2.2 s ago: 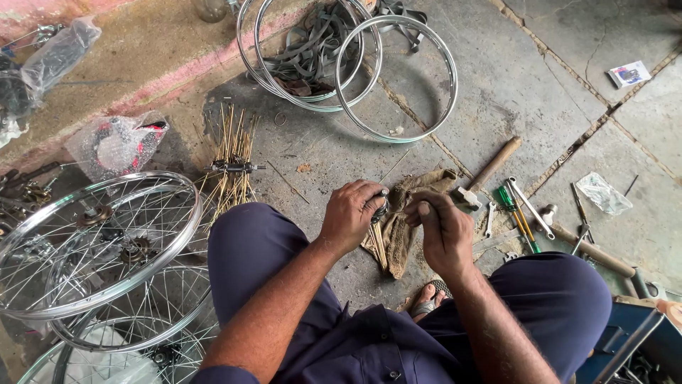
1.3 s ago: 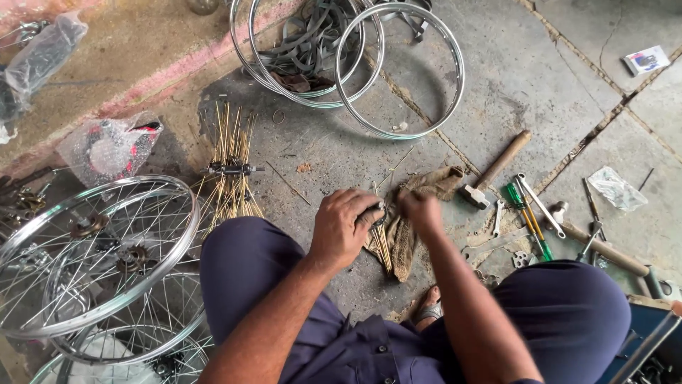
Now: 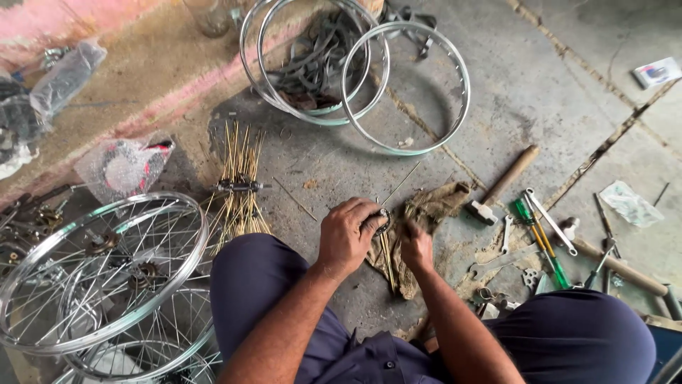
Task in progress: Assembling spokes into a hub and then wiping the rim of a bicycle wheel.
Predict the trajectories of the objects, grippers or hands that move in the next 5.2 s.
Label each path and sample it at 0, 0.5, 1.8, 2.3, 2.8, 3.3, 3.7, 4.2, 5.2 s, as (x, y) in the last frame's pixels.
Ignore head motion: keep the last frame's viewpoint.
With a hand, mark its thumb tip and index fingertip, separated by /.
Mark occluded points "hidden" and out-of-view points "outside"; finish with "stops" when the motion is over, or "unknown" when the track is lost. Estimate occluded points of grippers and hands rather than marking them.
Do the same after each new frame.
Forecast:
black bicycle wheel hub: (379, 222) (378, 230) (390, 240) stops
bunch of brass-coloured spokes: (413, 235) (468, 214) (447, 236) (471, 236) (465, 236) (469, 236) (461, 247) (441, 244) (473, 242)
left hand: (386, 218)/(378, 208) (389, 225)/(378, 215) (393, 233)/(390, 220) (399, 236)/(390, 226) (402, 234)/(388, 223) (399, 232)/(390, 222) (401, 233)/(389, 223) (402, 236)/(389, 226) (403, 236)/(387, 231)
right hand: (403, 225)/(407, 228) (442, 207)/(439, 205) (424, 228)/(414, 220) (447, 218)/(433, 221) (445, 216)/(431, 221) (445, 218)/(430, 220) (433, 226)/(420, 224) (420, 224)/(417, 218) (452, 219)/(435, 224)

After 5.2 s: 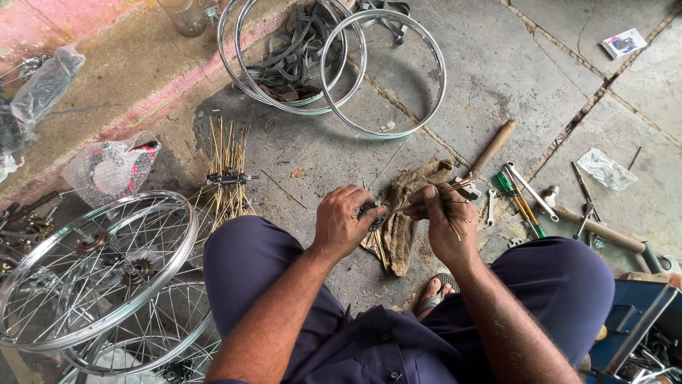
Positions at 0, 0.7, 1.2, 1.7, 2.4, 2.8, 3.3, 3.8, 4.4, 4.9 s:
black bicycle wheel hub: (372, 214) (371, 217) (381, 218) (411, 234) (387, 247) (419, 196) (379, 188) (349, 215) (363, 211) (368, 207)
bunch of brass-coloured spokes: (445, 201) (436, 216) (393, 233) (401, 235) (464, 201) (484, 196) (465, 205) (458, 208) (447, 214) (450, 219)
left hand: (386, 211)/(371, 208) (386, 214)/(372, 208) (392, 212)/(377, 208) (420, 242)/(409, 231) (379, 198)/(416, 218) (420, 236)/(419, 242) (360, 208)/(341, 180) (315, 188)/(308, 198) (338, 189)/(318, 200) (342, 187)/(323, 197)
right hand: (430, 189)/(416, 197) (411, 201)/(409, 198) (373, 241)/(385, 204) (394, 229)/(388, 205) (442, 216)/(438, 198) (459, 199)/(458, 188) (456, 210)/(447, 193) (438, 200)/(428, 197) (422, 200)/(413, 200) (419, 202)/(414, 199)

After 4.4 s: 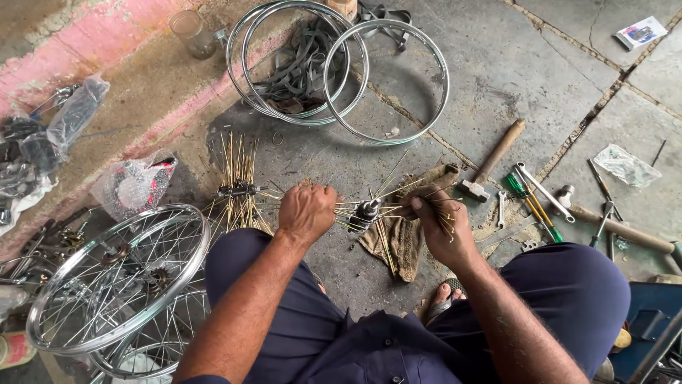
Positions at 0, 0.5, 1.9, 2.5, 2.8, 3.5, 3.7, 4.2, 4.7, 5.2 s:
black bicycle wheel hub: (364, 213) (368, 209) (367, 203) (367, 203) (367, 202) (366, 208) (367, 208) (369, 211) (369, 223) (370, 227)
bunch of brass-coloured spokes: (441, 211) (444, 217) (452, 199) (426, 213) (420, 220) (451, 216) (446, 215) (421, 208) (453, 224) (420, 232)
left hand: (338, 193)/(320, 205) (342, 191)/(324, 202) (329, 183)/(319, 200) (324, 184)/(319, 201) (332, 183)/(319, 199) (340, 189)/(320, 202) (341, 188)/(322, 202) (339, 189)/(323, 206) (348, 202)/(324, 211) (351, 205)/(326, 213)
right hand: (415, 199)/(407, 199) (412, 201)/(408, 198) (428, 203)/(420, 198) (399, 207)/(392, 205) (393, 208)/(390, 207) (422, 198)/(421, 191) (424, 195)/(423, 187) (405, 199)/(409, 194) (429, 199)/(425, 187) (406, 217)/(397, 201)

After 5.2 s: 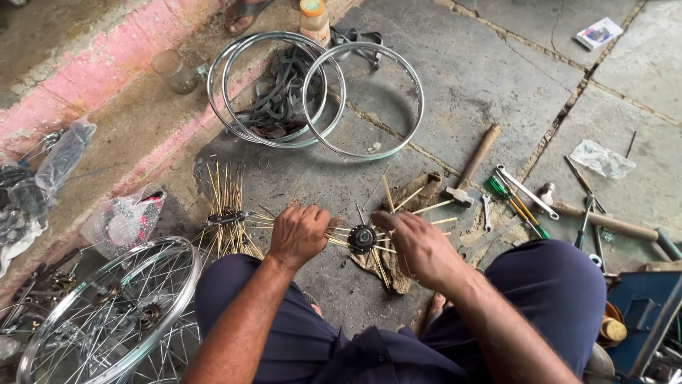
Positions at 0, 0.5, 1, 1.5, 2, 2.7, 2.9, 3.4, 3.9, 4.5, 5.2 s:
black bicycle wheel hub: (361, 239) (364, 250) (364, 252) (356, 255) (357, 259) (336, 222) (330, 212) (337, 228) (332, 218) (330, 214) (334, 247)
bunch of brass-coloured spokes: (407, 240) (442, 244) (414, 258) (416, 238) (399, 222) hidden hidden hidden hidden hidden hidden
bunch of brass-coloured spokes: (379, 266) (379, 266) (379, 266) (379, 266) (379, 266) (379, 266) (379, 266) (378, 254) (386, 229) (445, 207) (405, 220)
left hand: (341, 219)/(317, 229) (337, 222)/(317, 233) (341, 227)/(320, 234) (341, 232)/(315, 237) (346, 235)/(316, 238) (314, 211)/(290, 221) (306, 201)/(282, 214) (311, 214)/(291, 228) (308, 206)/(288, 221) (305, 200)/(287, 210) (321, 226)/(294, 229)
right hand: (392, 227)/(383, 212) (420, 234)/(402, 234) (384, 251)/(381, 247) (391, 241)/(386, 209) (382, 234)/(383, 227) (469, 165)/(471, 160) (430, 215)/(425, 212) (374, 250)/(378, 245) (386, 233)/(388, 239) (448, 198)/(439, 197) (379, 222)/(372, 222)

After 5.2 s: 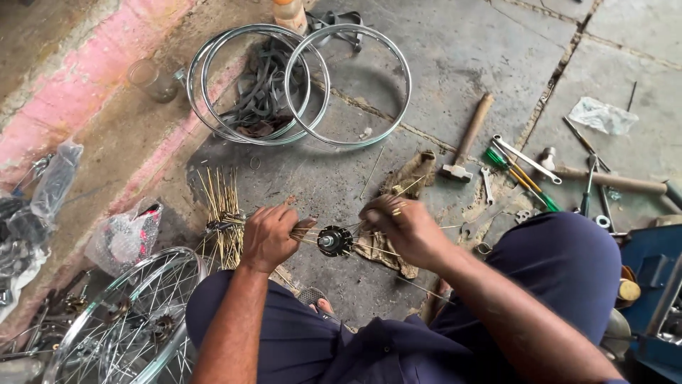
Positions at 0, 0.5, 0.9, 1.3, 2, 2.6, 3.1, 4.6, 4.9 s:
black bicycle wheel hub: (334, 241) (336, 242) (335, 241) (334, 242) (337, 245) (377, 245) (344, 190) (371, 222) (371, 247)
bunch of brass-coloured spokes: (391, 213) (376, 220) (373, 220) (412, 220) (446, 224) (432, 214) (396, 236) (467, 155) (440, 175)
left hand: (318, 221)/(291, 227) (319, 223)/(294, 229) (320, 223)/(292, 230) (319, 223)/(293, 229) (321, 222)/(295, 228) (377, 207)/(339, 197) (323, 153)/(295, 168) (367, 228)/(359, 202) (403, 250)/(395, 230)
right hand: (375, 212)/(368, 212) (362, 228)/(360, 221) (362, 236)/(358, 223) (376, 215)/(370, 209) (398, 198)/(390, 193) (391, 190)/(367, 185) (376, 246)/(364, 228) (424, 191)/(424, 190) (412, 208)/(409, 203)

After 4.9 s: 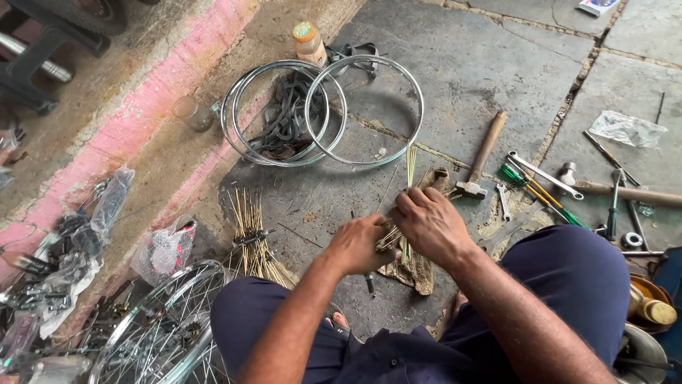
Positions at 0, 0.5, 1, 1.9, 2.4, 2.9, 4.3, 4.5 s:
black bicycle wheel hub: (365, 256) (357, 251) (327, 247) (330, 246) (328, 243) (330, 242) stops
bunch of brass-coloured spokes: (410, 187) (435, 241) (400, 223) (365, 232) (369, 223) (367, 222) (388, 241) (382, 248)
left hand: (396, 260)/(390, 240) (371, 225)/(360, 227) (310, 211)/(320, 222) (317, 209)/(327, 223) (314, 208)/(324, 220) (311, 206)/(325, 222) stops
right hand: (404, 219)/(402, 215) (397, 222)/(388, 206) (373, 227)/(365, 225) (348, 235)/(344, 225) (349, 220)/(347, 219) (347, 222)/(347, 220) (361, 218)/(360, 210) (354, 227)/(353, 223)

